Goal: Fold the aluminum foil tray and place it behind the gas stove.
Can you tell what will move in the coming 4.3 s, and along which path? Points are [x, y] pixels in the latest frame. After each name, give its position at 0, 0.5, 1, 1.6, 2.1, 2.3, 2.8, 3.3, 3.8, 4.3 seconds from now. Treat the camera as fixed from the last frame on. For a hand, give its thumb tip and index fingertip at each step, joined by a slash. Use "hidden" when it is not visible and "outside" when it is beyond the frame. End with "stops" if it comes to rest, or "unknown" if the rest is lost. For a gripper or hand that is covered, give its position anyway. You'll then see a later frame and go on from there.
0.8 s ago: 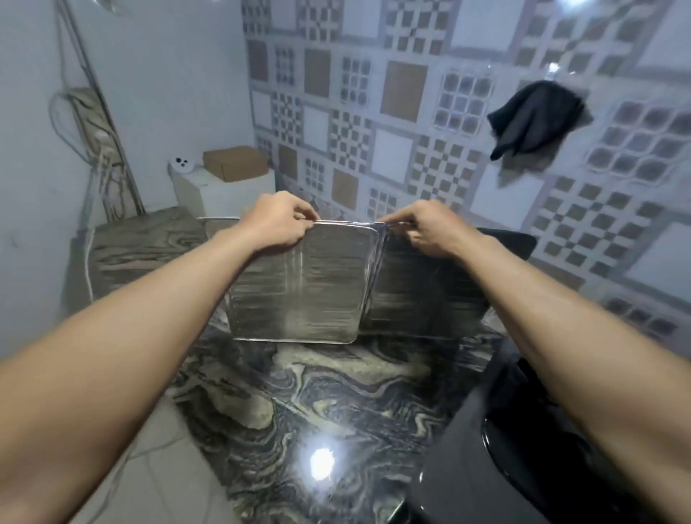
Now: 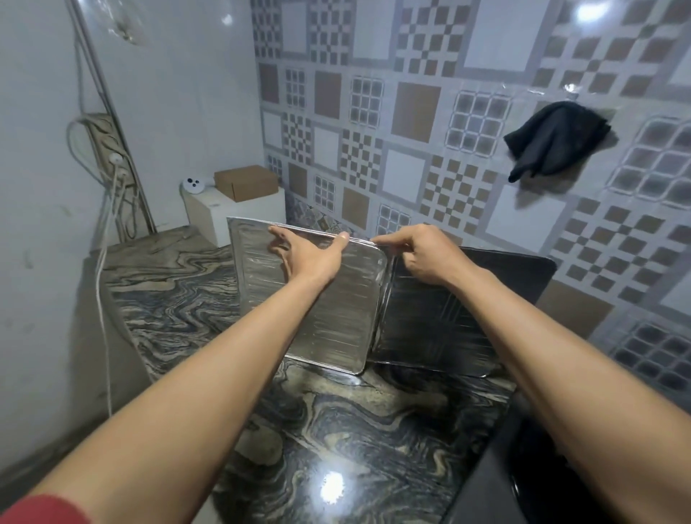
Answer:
aluminum foil splash guard: [380, 303] [397, 299] [476, 283] [547, 304] [660, 346] outside outside outside outside outside
left hand: [345, 232]/[270, 230] [318, 239]/[276, 212] [385, 241]/[405, 221] [441, 245]/[476, 221] [522, 282]/[575, 274] [565, 307]/[580, 274] [576, 325]/[587, 316] [592, 350]/[602, 339] [562, 328]/[573, 309] [544, 315]/[584, 257]
right hand: [400, 254]/[373, 240] [415, 252]/[391, 222] [531, 245]/[498, 218] [580, 273]/[561, 234] outside outside/[666, 263] outside [618, 299]/[627, 239] [579, 295]/[592, 247] [560, 305]/[585, 240]

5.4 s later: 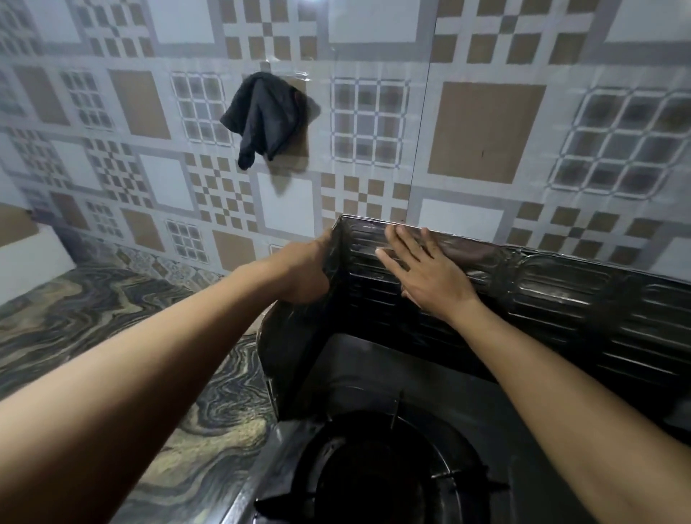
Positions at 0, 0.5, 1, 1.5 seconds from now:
left hand: [316, 279]/[338, 220] [369, 278]/[364, 222] [482, 302]/[467, 250] [495, 300]/[468, 249]
right hand: [409, 285]/[387, 245] [502, 318]/[493, 267] [551, 328]/[551, 275] [554, 336]/[587, 280]

